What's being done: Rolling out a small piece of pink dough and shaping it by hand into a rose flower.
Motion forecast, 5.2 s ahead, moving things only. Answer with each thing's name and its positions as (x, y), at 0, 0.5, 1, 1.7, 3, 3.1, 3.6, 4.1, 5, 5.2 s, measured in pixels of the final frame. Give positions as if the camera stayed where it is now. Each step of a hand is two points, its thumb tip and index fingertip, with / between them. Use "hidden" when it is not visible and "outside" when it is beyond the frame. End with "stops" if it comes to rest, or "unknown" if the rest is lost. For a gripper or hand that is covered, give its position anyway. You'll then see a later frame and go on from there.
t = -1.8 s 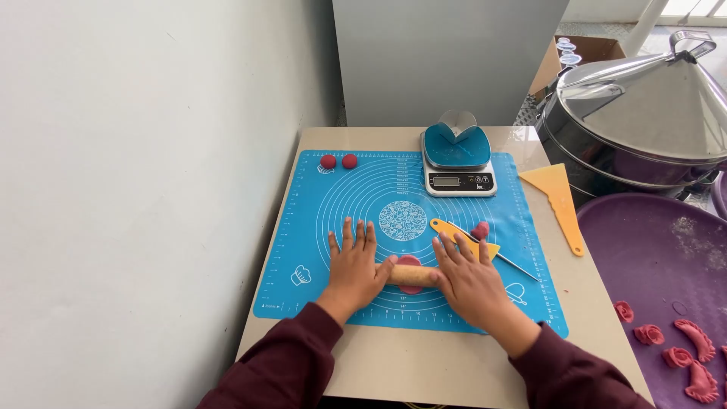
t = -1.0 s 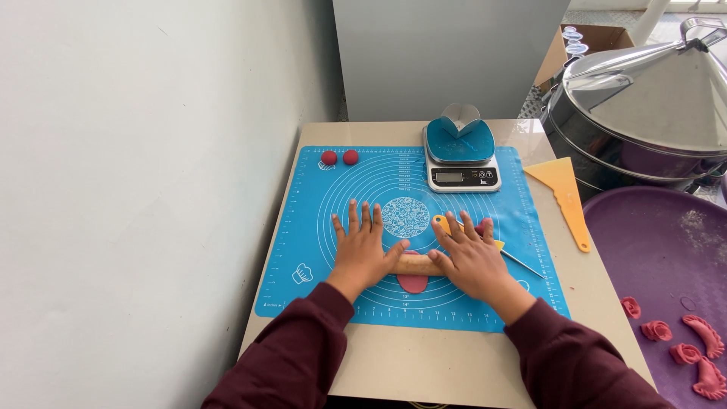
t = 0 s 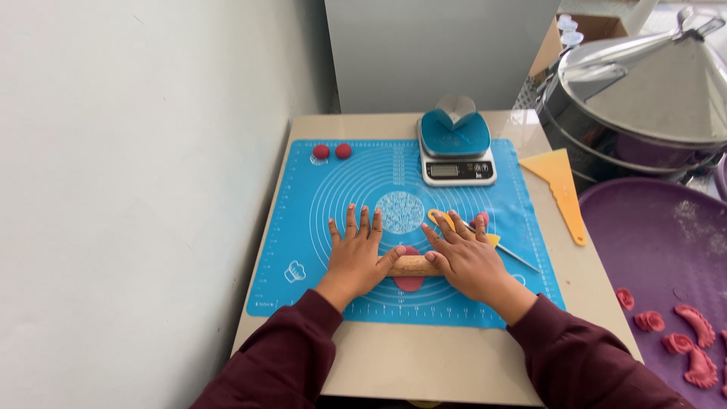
wooden rolling pin: (411, 266) (410, 266) (408, 244) (406, 255) (462, 216) stops
flat pink dough piece: (407, 268) (406, 266) (405, 269) (406, 268) (411, 268) (411, 268) (411, 247) (419, 249) (417, 256) (417, 256)
left hand: (406, 247)/(378, 212) (407, 263)/(380, 213) (391, 210)/(380, 190) (389, 220)/(388, 212) (408, 249)/(411, 248) (403, 248)/(408, 245) (404, 242)/(404, 229) (409, 245)/(409, 224) (420, 275)/(417, 249) (422, 277)/(414, 238)
right hand: (424, 253)/(422, 228) (423, 255)/(421, 227) (419, 218)/(421, 210) (419, 269)/(424, 249) (466, 215)/(454, 231) (469, 215)/(456, 228) (465, 216)/(455, 230) (465, 216)/(455, 231) (461, 228)/(458, 236) (466, 228)/(465, 232)

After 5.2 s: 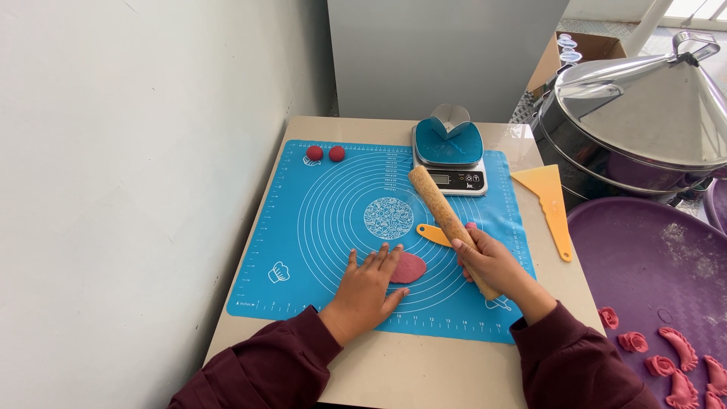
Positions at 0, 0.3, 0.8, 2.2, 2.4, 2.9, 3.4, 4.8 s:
wooden rolling pin: (453, 233) (454, 232) (429, 244) (436, 238) (434, 240) (395, 261) (397, 269) (532, 222)
left hand: (407, 288)/(402, 249) (413, 296)/(402, 246) (419, 304)/(402, 246) (409, 302)/(394, 249) (399, 288)/(391, 247) (370, 238)/(368, 214) (378, 248)/(368, 225) (393, 239)/(380, 204)
right hand: (454, 241)/(454, 245) (455, 242)/(455, 228) (432, 257)/(419, 258) (436, 250)/(427, 246) (433, 254)/(425, 247) (415, 272)/(413, 252) (407, 275)/(414, 242) (531, 253)/(537, 214)

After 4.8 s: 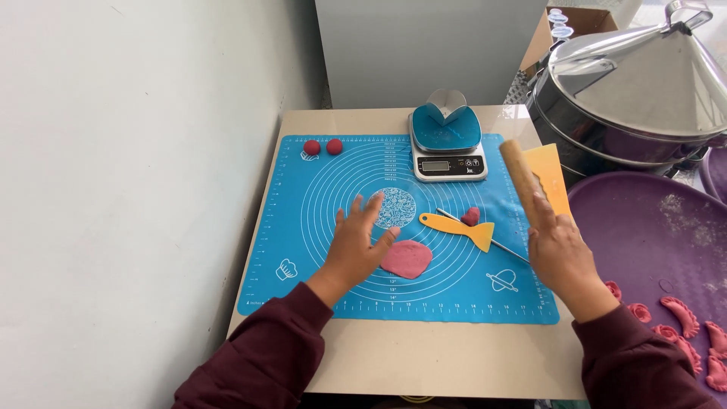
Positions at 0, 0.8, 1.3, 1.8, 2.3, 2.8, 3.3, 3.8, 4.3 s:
flat pink dough piece: (406, 259) (400, 257) (399, 258) (398, 258) (397, 259) (397, 266) (402, 253) (396, 245) (401, 248)
left hand: (398, 228)/(383, 194) (361, 217)/(374, 229) (361, 214)/(373, 237) (366, 216)/(378, 232) (367, 217)/(380, 229) (380, 235)/(410, 231) (405, 252)/(419, 246) (402, 246)/(398, 222) (386, 235)/(400, 235)
right hand: (534, 233)/(538, 194) (403, 248)/(404, 221) (397, 246)/(400, 238) (399, 242)/(400, 240) (398, 249)/(400, 247) (404, 260)/(396, 250) (408, 238)/(397, 219) (406, 240)/(402, 242) (408, 241)/(401, 227)

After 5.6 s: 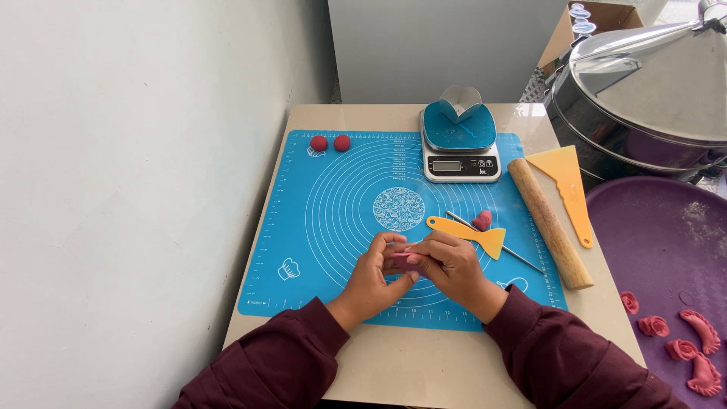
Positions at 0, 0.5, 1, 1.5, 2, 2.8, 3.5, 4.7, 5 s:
flat pink dough piece: (406, 261) (412, 269) (410, 276) (408, 278) (403, 265) (403, 263) (413, 268) (405, 256) (410, 255)
left hand: (420, 276)/(408, 242) (418, 272)/(429, 273) (418, 281)/(429, 277) (418, 280)/(425, 288) (415, 273)/(427, 269) (413, 270)/(423, 260) (412, 263)/(418, 253) (403, 255)/(408, 242) (401, 253)/(409, 240)
right hand: (409, 253)/(406, 251) (404, 265)/(402, 240) (418, 259)/(401, 247) (404, 267)/(400, 266) (404, 258)/(401, 253) (407, 256)/(399, 245) (418, 259)/(407, 248) (416, 243)/(410, 240) (413, 248)/(411, 226)

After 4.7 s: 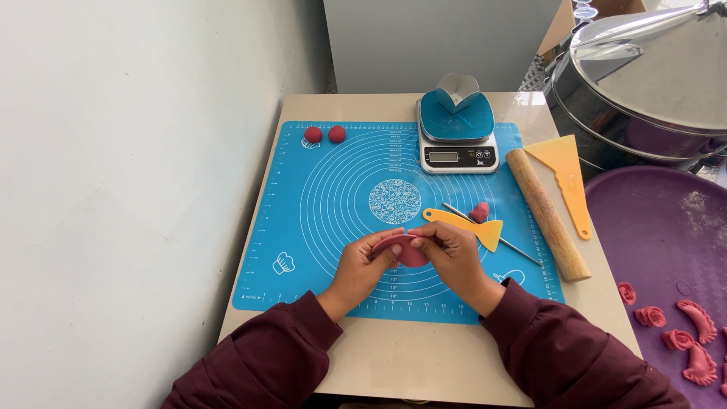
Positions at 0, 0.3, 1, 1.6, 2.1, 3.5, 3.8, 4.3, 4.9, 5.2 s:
flat pink dough piece: (402, 249) (407, 247) (404, 261) (399, 262) (387, 243) stops
small yellow spatula: (463, 225) (463, 225) (463, 225) (463, 225) (463, 225) (463, 225) (463, 225) (463, 225) (463, 225) (436, 194)
small pink dough lump: (479, 212) (479, 212) (479, 212) (479, 212) (479, 212) (476, 214) (474, 214) (448, 229) (438, 233) (442, 234)
left hand: (400, 248)/(405, 234) (398, 245)/(406, 232) (407, 270)/(372, 204) (377, 233)/(416, 240) (362, 227)/(389, 216) (374, 228)/(393, 229) stops
right hand: (414, 235)/(408, 232) (411, 240)/(408, 217) (407, 258)/(405, 254) (409, 238)/(393, 219) (403, 239)/(398, 223) (474, 211)/(464, 207) (470, 216)/(471, 202) (431, 240)/(434, 224) (434, 227)/(436, 222) (450, 216)/(422, 208)

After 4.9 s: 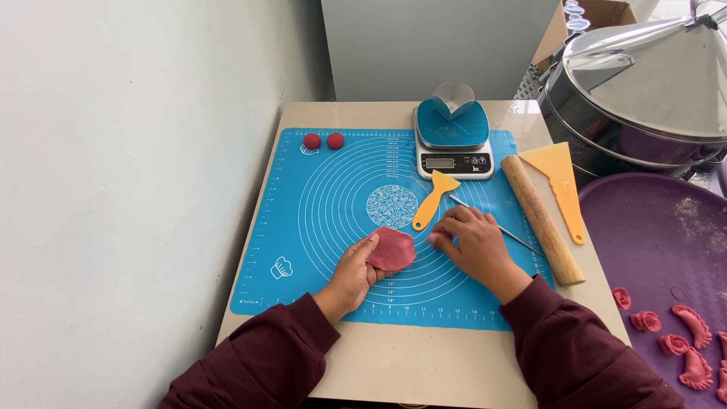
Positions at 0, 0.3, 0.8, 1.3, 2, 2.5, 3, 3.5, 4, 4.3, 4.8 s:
flat pink dough piece: (390, 249) (392, 250) (391, 250) (392, 249) (392, 249) (395, 252) (390, 253) (391, 265) (386, 259) (377, 246) (351, 241)
small yellow spatula: (433, 200) (437, 199) (446, 183) (459, 210) (452, 220) (483, 208) (450, 212) stops
tiny pink dough piece: hidden hidden hidden hidden hidden hidden hidden hidden (433, 228) (434, 230) (394, 265)
left hand: (375, 234)/(389, 234) (374, 235)/(388, 233) (377, 235)/(392, 233) (379, 234)/(392, 233) (378, 234)/(391, 231) (384, 238)/(395, 235) (386, 241)/(394, 235) (391, 255)/(396, 254) (386, 252)/(390, 250) (372, 236)/(371, 220) (383, 207)/(400, 189)
right hand: (432, 232)/(435, 227) (448, 221)/(420, 213) (448, 183)/(446, 183) (453, 213)/(460, 189) (447, 219)/(454, 198) (483, 199)/(500, 172) (432, 252)/(426, 236) (444, 230)/(428, 220) (440, 234)/(424, 221) (440, 234)/(425, 223) (398, 270)/(385, 242)

